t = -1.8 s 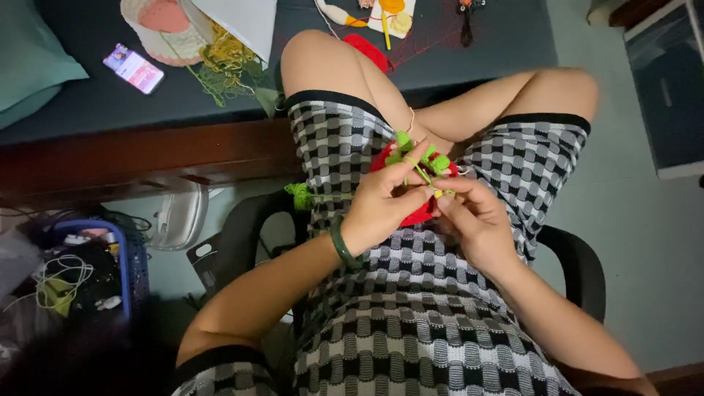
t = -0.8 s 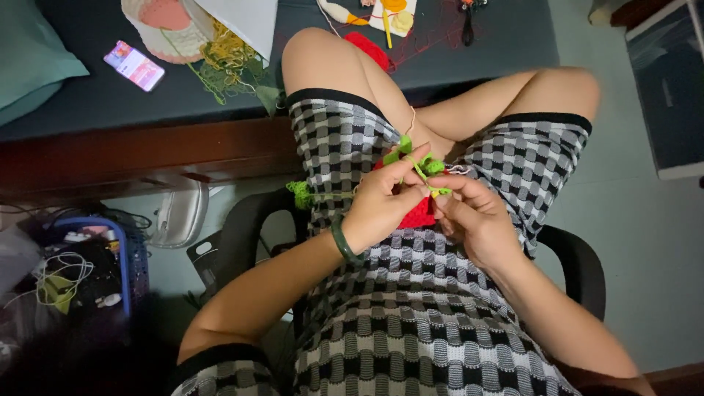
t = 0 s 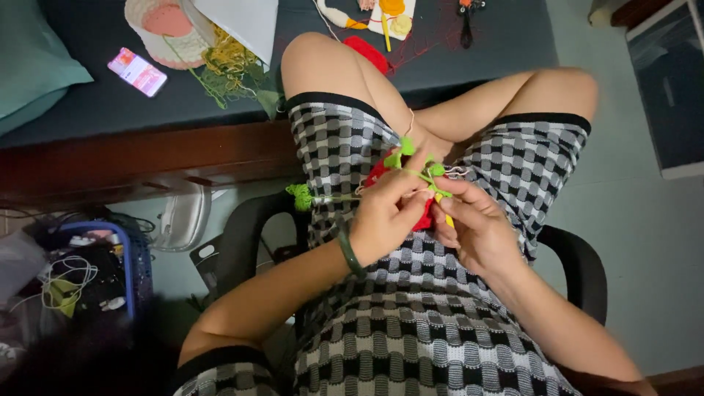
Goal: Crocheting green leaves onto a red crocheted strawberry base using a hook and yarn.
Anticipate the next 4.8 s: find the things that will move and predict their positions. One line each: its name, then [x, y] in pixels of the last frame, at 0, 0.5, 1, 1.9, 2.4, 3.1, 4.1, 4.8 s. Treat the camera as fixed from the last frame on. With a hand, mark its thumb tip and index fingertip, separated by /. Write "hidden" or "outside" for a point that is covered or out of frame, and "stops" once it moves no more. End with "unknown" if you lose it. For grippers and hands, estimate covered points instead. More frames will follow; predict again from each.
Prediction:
red crocheted strawberry with green leaves: [420, 196] [427, 207] [432, 210] [446, 213] [449, 220] [446, 223] [431, 210] [404, 200]
yellow crochet hook: [444, 209] [459, 196] [464, 200] [484, 209] [495, 204] [499, 217] [457, 191] [424, 177]
left hand: [428, 197]/[435, 183] [433, 199]/[422, 133] [430, 201]/[432, 134] [442, 204]/[459, 143] [449, 209]/[466, 183] [451, 224]/[490, 161] [452, 194]/[440, 181] [413, 185]/[397, 188]
right hand: [443, 203]/[435, 180] [458, 203]/[460, 180] [463, 207]/[464, 191] [480, 214]/[473, 203] [483, 210]/[480, 202] [493, 228]/[487, 221] [463, 198]/[447, 185] [422, 180]/[409, 164]

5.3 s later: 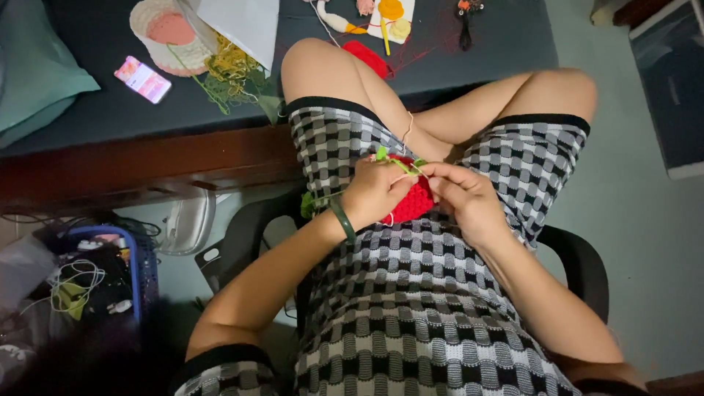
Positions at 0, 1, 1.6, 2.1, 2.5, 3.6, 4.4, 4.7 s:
red crocheted strawberry with green leaves: [410, 195] [413, 200] [409, 192] [415, 196] [411, 201] [408, 200] [411, 207] [408, 209]
yellow crochet hook: hidden hidden hidden hidden hidden [419, 187] [442, 200] [438, 207]
left hand: [413, 180]/[404, 185] [416, 190]/[416, 156] [396, 177]/[379, 181] [413, 177]/[421, 157] [408, 187]/[424, 150] [398, 185]/[406, 180] [412, 204]/[418, 202] [410, 210]/[416, 208]
right hand: [431, 182]/[421, 170] [432, 194]/[423, 180] [446, 185]/[436, 173] [439, 189]/[427, 175] [436, 192]/[423, 179] [430, 197]/[418, 184] [428, 212]/[427, 203] [424, 214]/[419, 205]

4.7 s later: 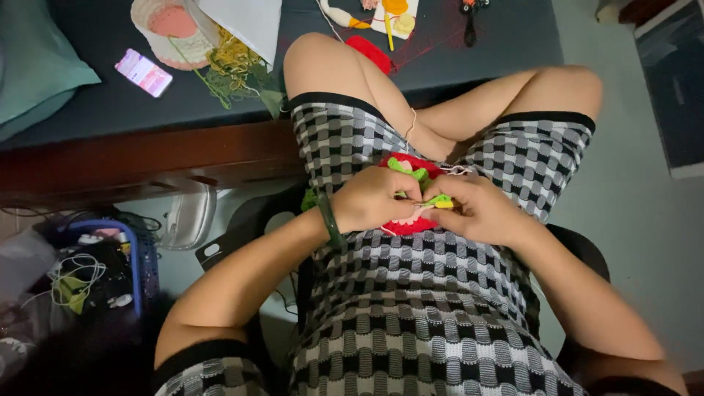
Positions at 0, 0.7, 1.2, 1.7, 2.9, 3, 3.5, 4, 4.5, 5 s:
red crocheted strawberry with green leaves: [411, 207] [418, 201] [415, 200] [416, 200] [423, 196] [427, 196] [419, 188] [417, 196] [424, 203] [425, 203]
yellow crochet hook: [442, 205] [449, 198] [431, 200] [427, 192] hidden hidden hidden hidden [468, 196] [457, 194]
left hand: [413, 207]/[419, 206] [415, 200]/[419, 185] [401, 183]/[409, 177] [418, 199]/[418, 168] [419, 200]/[440, 165] [422, 198]/[443, 163] [429, 196]/[430, 167] [426, 188]/[407, 159] [427, 195]/[432, 170] [420, 189]/[430, 156]
right hand: [428, 212]/[423, 202] [430, 208]/[423, 193] [428, 213]/[425, 204] [442, 197]/[421, 194] [467, 208]/[443, 202] [467, 206]/[443, 199] [445, 206]/[435, 202] [437, 193]/[431, 183] [473, 202]/[443, 193] [458, 196]/[436, 189]

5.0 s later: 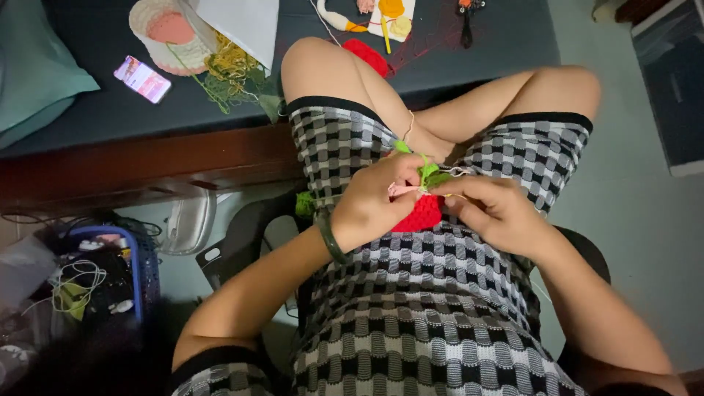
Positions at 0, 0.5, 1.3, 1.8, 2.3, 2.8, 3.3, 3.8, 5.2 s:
red crocheted strawberry with green leaves: [421, 206] [427, 210] [430, 218] [429, 218] [432, 218] [428, 215] [429, 208] [428, 208] [420, 215]
yellow crochet hook: [453, 196] [462, 197] [475, 198] [459, 205] [463, 211] [450, 198] hidden hidden [465, 260]
bright green yarn bundle: [305, 205] [304, 205] [303, 202] [304, 201] [307, 200] [309, 204] [306, 205] [304, 204] [318, 210]
left hand: [417, 192]/[426, 159] [426, 198]/[442, 156] [429, 211]/[465, 160] [424, 217]/[471, 181] [425, 222]/[472, 187] [433, 209]/[443, 159] [438, 205]/[437, 162] [427, 206]/[433, 159] [434, 219]/[450, 161]
right hand: [454, 198]/[432, 191] [455, 206]/[450, 183] [473, 204]/[469, 198] [482, 209]/[470, 204] [492, 205]/[480, 210] [464, 199]/[439, 191] [460, 198]/[434, 189] [458, 202]/[437, 198] [455, 220]/[440, 215]

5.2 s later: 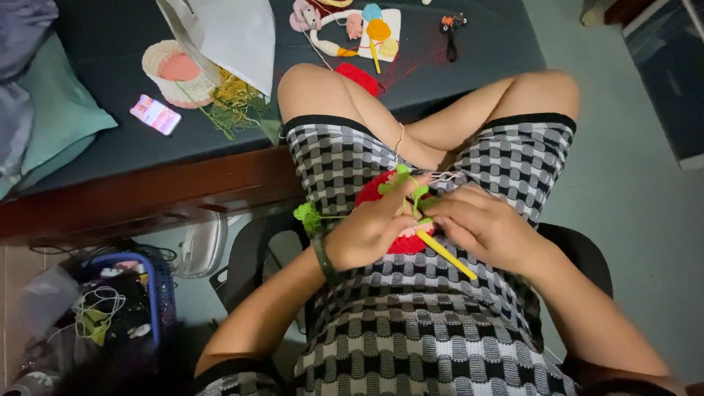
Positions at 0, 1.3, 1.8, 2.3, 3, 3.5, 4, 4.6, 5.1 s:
red crocheted strawberry with green leaves: [404, 216] [387, 207] [400, 196] [388, 182] [388, 204] [400, 211] [383, 203] [396, 201] [397, 202]
yellow crochet hook: [447, 254] [444, 258] [433, 242] [397, 199] [415, 197] [423, 204] stops
bright green yarn bundle: [307, 216] [309, 220] [307, 219] [309, 221] [307, 214] [305, 209] [308, 217] [312, 225] [305, 231]
left hand: [418, 218]/[422, 162] [415, 245]/[437, 213] [401, 227]/[431, 199] [380, 171]/[403, 139] [409, 176]/[412, 126] [404, 193]/[419, 147] [352, 194]/[337, 195] [385, 208]/[404, 192] [414, 205]/[408, 179]
right hand: [438, 219]/[424, 215] [422, 240]/[405, 242] [427, 225]/[418, 217] [415, 189]/[405, 145] [409, 212]/[419, 195] [425, 212]/[410, 193] [426, 210]/[413, 192] [420, 213]/[406, 192] [420, 213]/[408, 190]

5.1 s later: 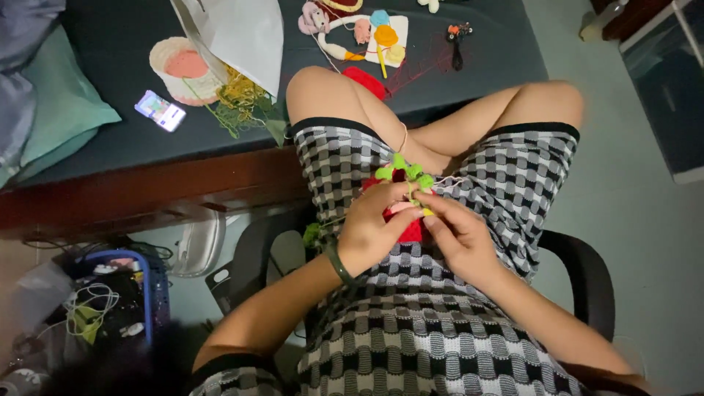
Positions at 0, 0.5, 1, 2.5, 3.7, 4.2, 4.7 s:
red crocheted strawberry with green leaves: [405, 207] [408, 208] [410, 211] [412, 213] [419, 215] [418, 216] [415, 209]
yellow crochet hook: [428, 212] [435, 214] [443, 214] [436, 215] [442, 209] [452, 220] [432, 217]
left hand: [422, 210]/[417, 184] [410, 208]/[411, 182] [408, 214]/[412, 189] [420, 209]/[423, 184] [419, 215]/[419, 169] [421, 215]/[427, 182] [419, 207]/[432, 186]
right hand: [428, 218]/[416, 195] [433, 218]/[438, 202] [441, 217]/[440, 211] [444, 219]/[427, 205] [461, 221]/[453, 213] [458, 226]/[443, 219] [442, 225]/[430, 214]

